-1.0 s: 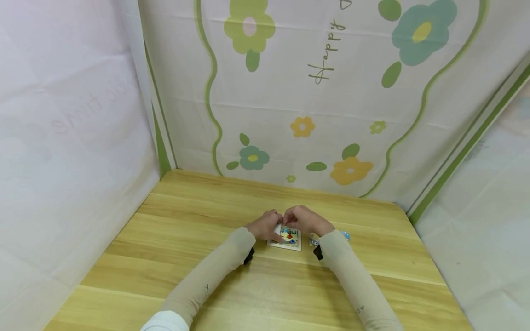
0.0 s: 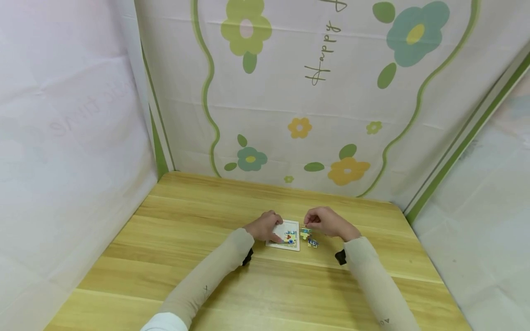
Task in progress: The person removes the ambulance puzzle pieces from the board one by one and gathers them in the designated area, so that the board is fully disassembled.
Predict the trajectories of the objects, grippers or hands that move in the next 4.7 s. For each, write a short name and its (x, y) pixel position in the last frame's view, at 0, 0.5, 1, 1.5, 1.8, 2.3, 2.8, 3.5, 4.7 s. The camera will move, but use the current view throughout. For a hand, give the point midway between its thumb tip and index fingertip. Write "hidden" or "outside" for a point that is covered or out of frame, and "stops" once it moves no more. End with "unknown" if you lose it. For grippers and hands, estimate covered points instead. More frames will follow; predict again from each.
yellow and teal puzzle piece: (305, 234) (326, 242) (330, 246) stops
teal, white and red puzzle piece: (291, 236) (291, 236) (291, 236) (291, 236) (291, 236) (291, 236) (291, 236) (291, 234) (307, 235)
right hand: (307, 229) (328, 237) (333, 241) (331, 241) (330, 241) (312, 235) (294, 234) (292, 235) (308, 232)

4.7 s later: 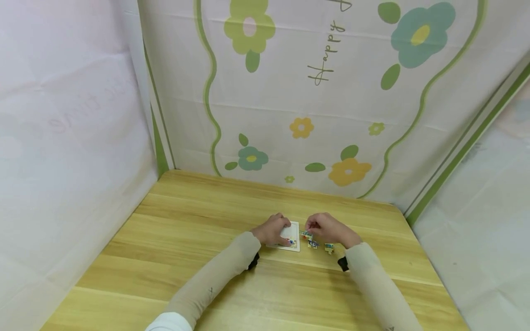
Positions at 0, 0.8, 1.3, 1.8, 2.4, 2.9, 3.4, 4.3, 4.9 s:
teal, white and red puzzle piece: (307, 236) (347, 247) stops
left hand: (291, 237) (291, 237) (291, 237) (292, 237) (278, 233) (274, 238) stops
right hand: (308, 233) (349, 247) (347, 247) (339, 239) (296, 240) (277, 239) (277, 240) (274, 236) (277, 235)

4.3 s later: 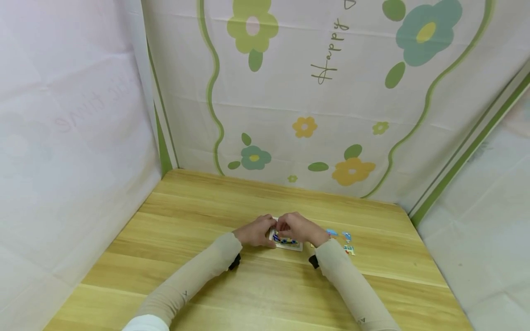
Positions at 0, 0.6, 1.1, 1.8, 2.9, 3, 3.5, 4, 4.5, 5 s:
dark blue and purple puzzle piece: (277, 237) (279, 236) (306, 237) (319, 259) stops
right hand: (277, 236) (280, 234) (308, 234) (321, 255) (306, 241) (302, 241) (291, 244) (290, 245) (290, 241) (294, 236)

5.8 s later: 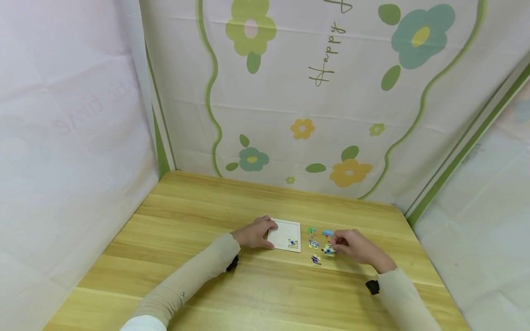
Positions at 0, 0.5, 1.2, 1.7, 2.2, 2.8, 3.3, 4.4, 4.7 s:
puzzle piece with blue and black wheel pattern: (328, 250) (333, 262) stops
pale corner puzzle piece with blue spot: (292, 244) (292, 244) (292, 244) (292, 244) (292, 244) (293, 243) (294, 242) (304, 243) (320, 247)
right hand: (335, 250) (339, 262) (337, 260) (320, 250) (298, 242) (292, 244) (293, 242) (306, 242) (323, 245)

